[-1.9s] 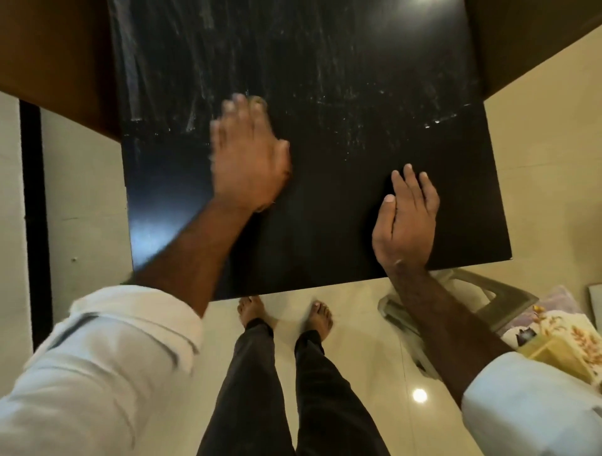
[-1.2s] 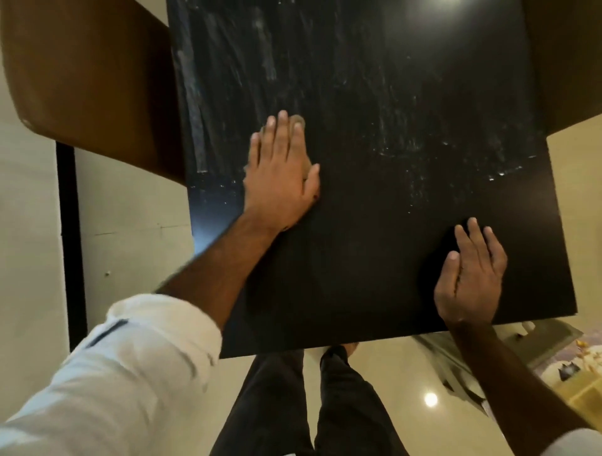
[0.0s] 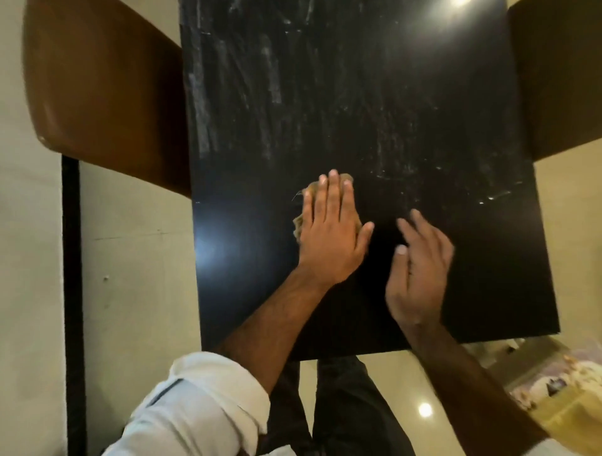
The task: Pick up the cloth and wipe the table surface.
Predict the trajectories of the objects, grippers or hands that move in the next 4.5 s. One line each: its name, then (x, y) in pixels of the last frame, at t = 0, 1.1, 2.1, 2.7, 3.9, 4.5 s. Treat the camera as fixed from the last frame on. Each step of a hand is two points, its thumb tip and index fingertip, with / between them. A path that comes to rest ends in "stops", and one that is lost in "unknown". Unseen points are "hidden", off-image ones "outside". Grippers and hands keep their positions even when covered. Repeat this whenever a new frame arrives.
tan wiping cloth: (325, 209) (396, 201) (518, 184) (522, 198) (371, 168) (274, 155)
left hand: (369, 221)/(343, 178) (328, 204)/(317, 163) (329, 203)/(318, 163) (329, 203)/(318, 164) (266, 209)/(256, 172) (218, 192)/(208, 154)
right hand: (406, 243)/(407, 220) (371, 217)/(390, 182) (496, 170)/(527, 158) (498, 189)/(533, 176) (347, 172)/(371, 146) (246, 158)/(271, 133)

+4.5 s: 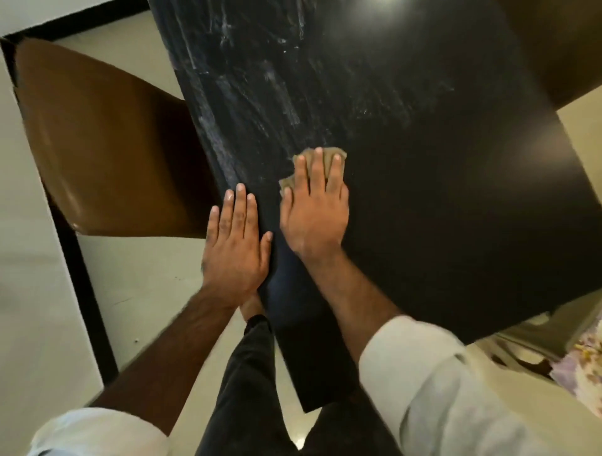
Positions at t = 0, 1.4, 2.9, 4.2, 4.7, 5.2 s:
tan wiping cloth: (313, 179) (274, 184) (402, 112) (422, 163) (411, 62) (438, 66)
left hand: (267, 231)/(245, 195) (285, 215)/(294, 171) (411, 144)/(426, 106) (416, 200)/(447, 171) (421, 93)/(433, 54) (449, 96)/(465, 61)
right hand: (287, 189)/(304, 157) (361, 212)/(381, 196) (374, 221)/(396, 211) (392, 211)/(415, 217) (394, 211)/(414, 218) (385, 207)/(411, 217)

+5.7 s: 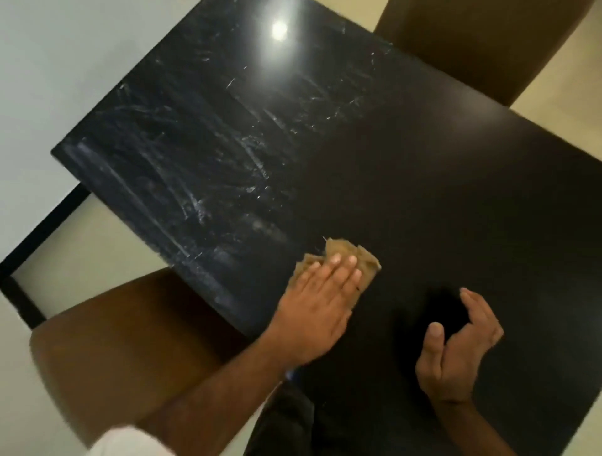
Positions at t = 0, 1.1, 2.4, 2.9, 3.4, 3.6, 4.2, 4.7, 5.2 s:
tan wiping cloth: (334, 274) (292, 339) (243, 280) (190, 233) (186, 315) (103, 319) outside (48, 138) (157, 197)
left hand: (349, 307)/(357, 264) (185, 309)/(167, 267) (144, 243)/(143, 208) (144, 244)/(145, 208) (76, 251)/(90, 206) (32, 259)/(46, 207) outside (24, 95)/(74, 74) (135, 122)/(191, 99)
right hand: (437, 314)/(464, 294) (263, 350)/(287, 307) (216, 284)/(242, 253) (163, 239)/(186, 211) (168, 309)/(203, 284) (83, 312)/(124, 281) outside/(27, 155) (30, 126)/(78, 129) (155, 186)/(185, 203)

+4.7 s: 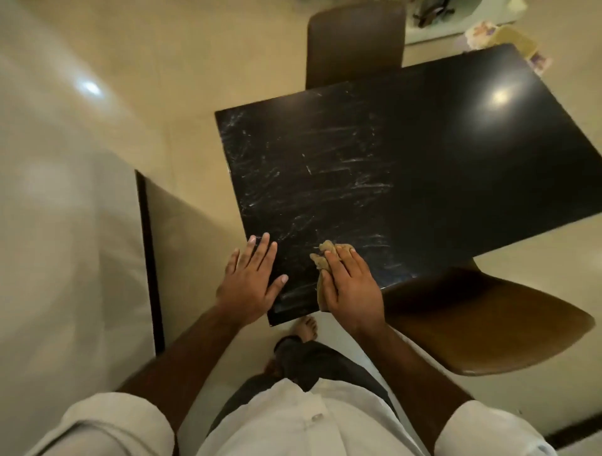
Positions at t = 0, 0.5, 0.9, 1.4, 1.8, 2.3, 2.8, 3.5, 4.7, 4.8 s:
tan wiping cloth: (332, 271) (389, 241) (367, 243) (376, 225) (400, 235) (378, 257) (323, 283) (329, 290) (361, 239) (397, 226)
left hand: (285, 272)/(272, 240) (318, 230)/(319, 191) (318, 235)/(323, 189) (319, 237)/(324, 191) (296, 238)/(303, 196) (296, 236)/(302, 196) (295, 238)/(302, 197) (295, 236)/(301, 197) (314, 204)/(320, 165) (313, 205)/(319, 166)
right hand: (326, 272)/(330, 252) (386, 235)/(402, 228) (356, 239)/(375, 226) (362, 224)/(380, 211) (385, 228)/(406, 219) (365, 251)/(384, 239) (311, 287)/(328, 267) (316, 293)/(332, 274) (350, 238)/(368, 224) (385, 223)/(403, 215)

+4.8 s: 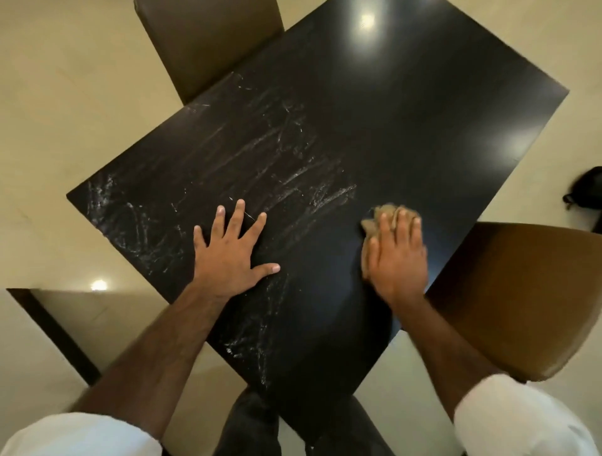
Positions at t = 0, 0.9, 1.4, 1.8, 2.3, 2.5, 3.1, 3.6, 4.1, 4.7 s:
tan wiping cloth: (388, 237) (318, 175) (329, 179) (296, 111) (234, 116) (311, 112) (328, 111) (338, 178) (333, 75) (320, 27)
left hand: (281, 264)/(262, 208) (350, 186)/(334, 155) (356, 197)/(348, 166) (323, 121)/(312, 95) (263, 122)/(248, 97) (336, 129)/(328, 102) (352, 125)/(346, 98) (352, 179)/(351, 153) (285, 143)/(267, 114) (285, 142)/(266, 114)
right hand: (374, 240)/(386, 218) (389, 184)/(392, 171) (389, 185)/(393, 170) (387, 185)/(392, 170) (387, 184)/(392, 169) (388, 185)/(392, 170) (397, 183)/(399, 170) (381, 183)/(387, 168) (312, 88)/(323, 64) (300, 35)/(310, 16)

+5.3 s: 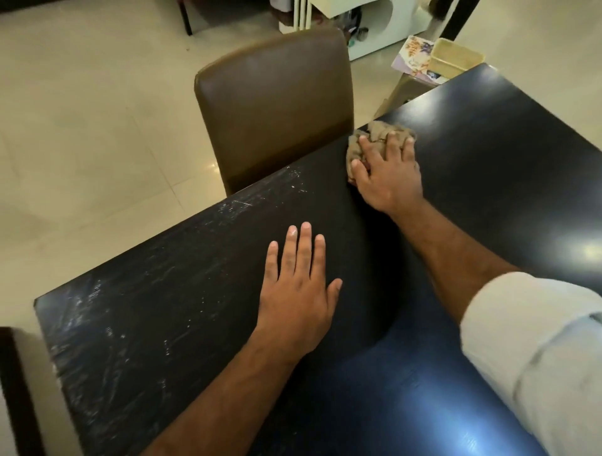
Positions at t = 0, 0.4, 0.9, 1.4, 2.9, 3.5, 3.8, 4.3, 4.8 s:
tan wiping cloth: (378, 150) (344, 224) (303, 241) (254, 233) (301, 407) (426, 327) (351, 211) (290, 353) (254, 429)
left hand: (339, 277)/(320, 232) (301, 276)/(259, 230) (293, 301)/(235, 241) (284, 312)/(216, 249) (285, 415)/(246, 312) (462, 378)/(451, 315) (384, 241)/(371, 197) (333, 389)/(308, 330) outside/(279, 396)
right hand: (353, 161)/(364, 134) (334, 250)/(332, 210) (295, 273)/(292, 233) (245, 264)/(241, 224) (306, 428)/(305, 363) (496, 399)/(505, 370) (494, 398)/(500, 369) (493, 396)/(500, 370) outside/(401, 436)

